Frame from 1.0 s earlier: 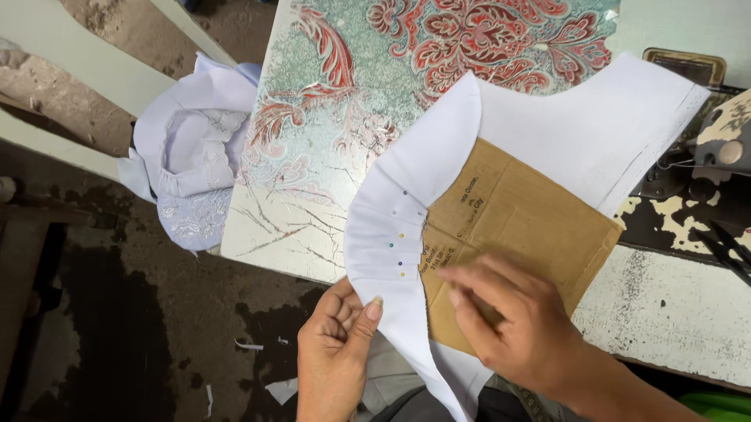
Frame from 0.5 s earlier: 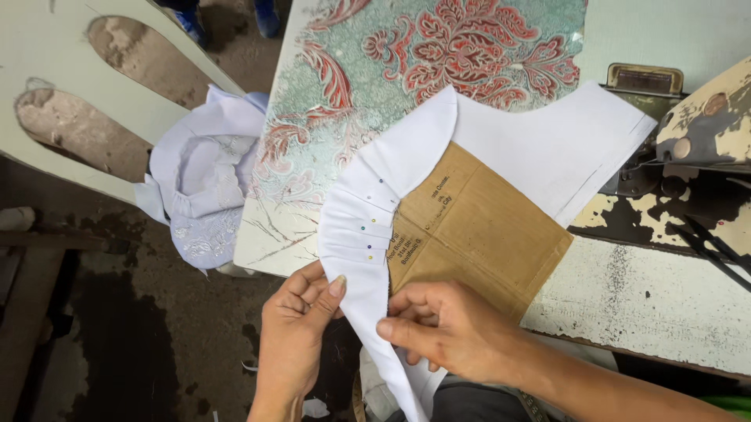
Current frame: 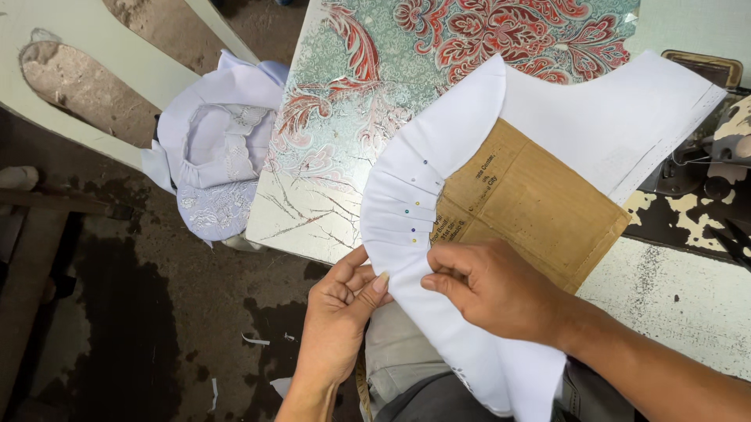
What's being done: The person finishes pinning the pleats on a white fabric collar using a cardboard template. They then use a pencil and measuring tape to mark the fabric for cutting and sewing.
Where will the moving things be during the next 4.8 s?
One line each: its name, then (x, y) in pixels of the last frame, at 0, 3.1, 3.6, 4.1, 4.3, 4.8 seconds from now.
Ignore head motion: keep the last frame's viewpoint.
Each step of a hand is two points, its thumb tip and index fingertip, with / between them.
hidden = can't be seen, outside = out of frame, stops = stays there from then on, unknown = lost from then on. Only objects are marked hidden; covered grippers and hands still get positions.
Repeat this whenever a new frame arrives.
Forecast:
white garment piece with pleated collar: (446, 150) (366, 180) (397, 181) (421, 181) (417, 139) (443, 141)
brown cardboard template: (526, 217) hidden hidden (465, 216) (463, 187) (495, 177)
left hand: (386, 279)/(380, 241) (342, 243)/(342, 220) unknown

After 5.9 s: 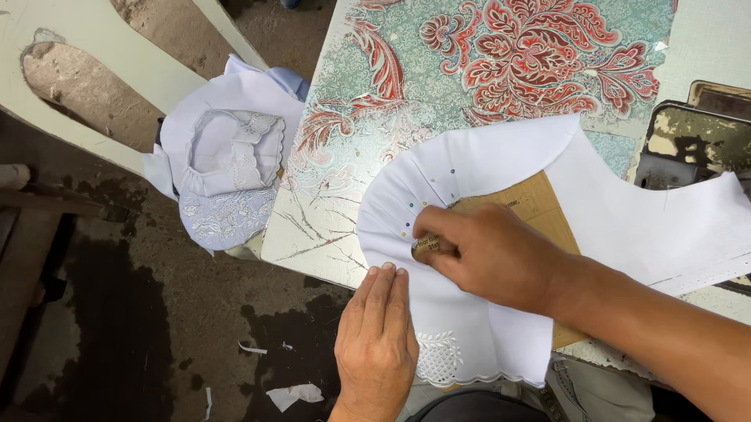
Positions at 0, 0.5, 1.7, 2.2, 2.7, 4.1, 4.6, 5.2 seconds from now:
brown cardboard template: (528, 211) (534, 204) (519, 230) (517, 219) (491, 223) (487, 232) (491, 233) (506, 230)
left hand: (396, 292)/(401, 271) (394, 295)/(403, 270) (394, 334)/(383, 314) (422, 335)/(419, 322) (413, 327)/(413, 318) (418, 327)/(422, 314) (419, 327)/(421, 314) (432, 330)/(435, 309)
right hand: (419, 255)/(421, 241) (420, 231)/(424, 238) (441, 292)/(419, 266) (476, 301)/(460, 259) (506, 269)/(535, 271) (501, 276)/(550, 295) (517, 295)/(568, 310) (530, 290)/(579, 309)

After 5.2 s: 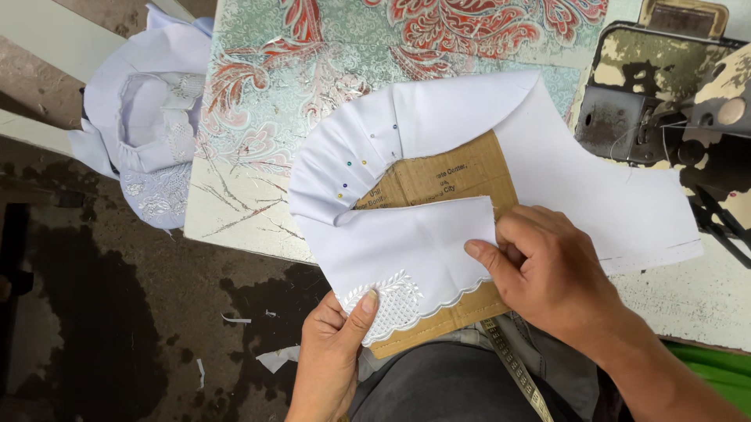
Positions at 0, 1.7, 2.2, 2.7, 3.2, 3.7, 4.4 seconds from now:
white garment piece with pleated collar: (425, 121) hidden (449, 119) (448, 119) (449, 122) (445, 117) (444, 114)
brown cardboard template: (452, 184) (472, 187) (472, 187) (472, 187) (472, 187) (461, 180) (457, 175)
right hand: (477, 246)/(524, 262) outside (737, 201)/outside outside/(736, 315) (485, 242)/(482, 246) (477, 241)/(474, 243) (473, 235)/(467, 235)

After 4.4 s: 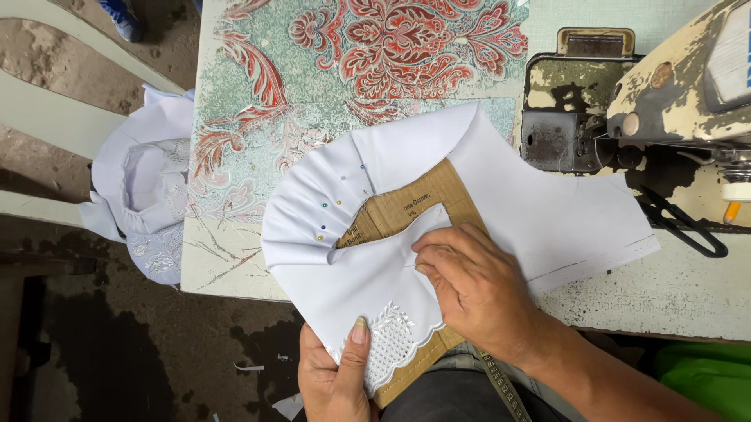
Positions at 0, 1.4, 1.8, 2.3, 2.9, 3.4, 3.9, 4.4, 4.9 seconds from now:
white garment piece with pleated collar: (387, 155) (389, 172) (389, 180) (395, 184) (397, 185) (388, 171) (392, 167) (388, 167) (395, 171)
brown cardboard template: (417, 204) (466, 201) (458, 205) (454, 224) (461, 248) (461, 230) (463, 227) (458, 218) (473, 230)
left hand: (363, 326)/(339, 291) (345, 328)/(327, 307) (309, 314)/(297, 293) (312, 313)/(304, 294) (318, 309)/(310, 290) (316, 310)/(318, 286) (330, 280)/(332, 265) (324, 273)/(328, 272) (327, 270)/(328, 275)
right hand: (425, 259)/(421, 260) (361, 264)/(344, 262) (381, 274)/(355, 279) (364, 293)/(354, 295) (329, 309)/(331, 321) (353, 289)/(379, 317) (359, 294)/(377, 306) (365, 279)/(373, 296) (355, 292)/(379, 304)

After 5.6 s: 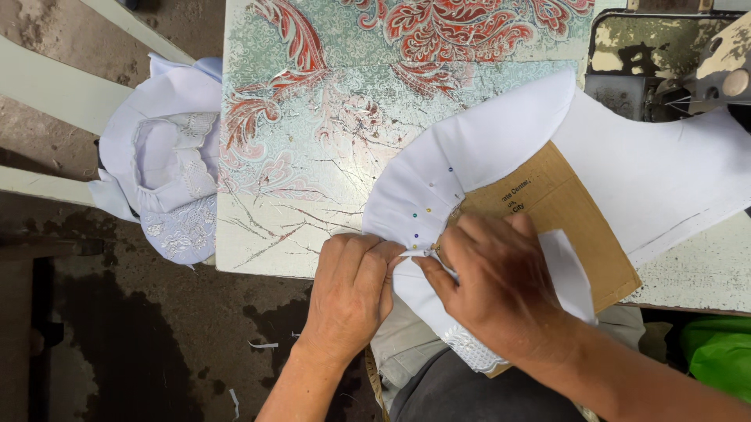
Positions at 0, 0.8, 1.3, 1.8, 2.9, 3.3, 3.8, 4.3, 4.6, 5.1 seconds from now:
white garment piece with pleated collar: (479, 148) (486, 149) (498, 164) (500, 165) (500, 161) (503, 159) (505, 161) (513, 165) stops
brown cardboard template: (546, 211) (551, 210) (563, 214) (560, 234) (560, 243) (560, 240) (564, 241) (572, 231) (568, 234) (570, 239)
left hand: (397, 256)/(396, 247) (398, 253)/(401, 249) (397, 254)/(402, 256) (405, 267)/(406, 255) (407, 264)/(414, 252) (407, 261)/(409, 262) (402, 263)/(417, 257) (418, 274)/(426, 260) (419, 272)/(426, 258) (427, 278)/(437, 262)
right hand: (419, 261)/(455, 268) (443, 267)/(450, 262) (448, 290)/(438, 283) (435, 299)/(411, 283) (431, 276)/(470, 307) (435, 286)/(466, 314) (437, 277)/(447, 286) (446, 282)/(482, 283) (466, 278)/(457, 276) (477, 292)/(454, 265)

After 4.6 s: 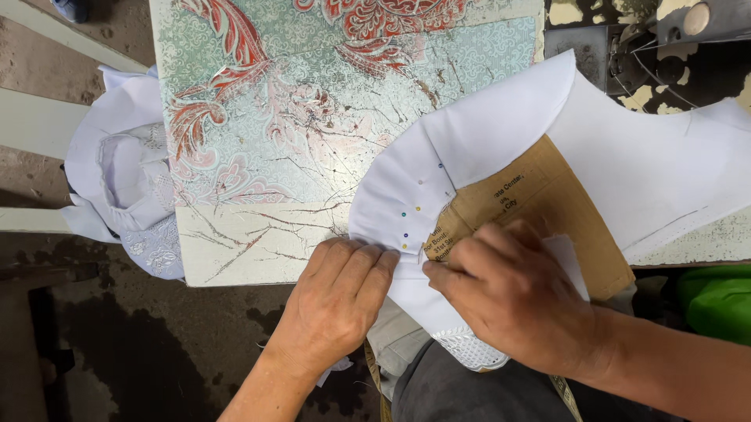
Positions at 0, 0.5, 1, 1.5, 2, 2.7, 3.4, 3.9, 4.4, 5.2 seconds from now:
white garment piece with pleated collar: (469, 143) (474, 142) (478, 142) (487, 146) (489, 145) (493, 146) (497, 150) (495, 147) (496, 143) (507, 146)
brown cardboard template: (534, 209) (537, 213) (541, 210) (548, 215) (551, 211) (559, 218) (561, 222) (565, 216) (559, 217) (568, 220)
left hand: (385, 267)/(392, 251) (394, 272)/(403, 254) (400, 269)/(408, 253) (405, 275)/(415, 252) (409, 271)/(415, 251) (395, 254)/(410, 249) (395, 254)/(408, 254) (398, 257)/(408, 254) (408, 257)/(410, 245) (418, 258)/(421, 249)
right hand: (437, 266)/(426, 266) (449, 279)/(425, 254) (450, 275)/(424, 255) (459, 282)/(434, 262) (457, 279)/(441, 265) (438, 288)/(444, 293) (430, 280)/(424, 273) (422, 266)/(418, 274) (426, 258)/(426, 282) (441, 302)/(435, 262)

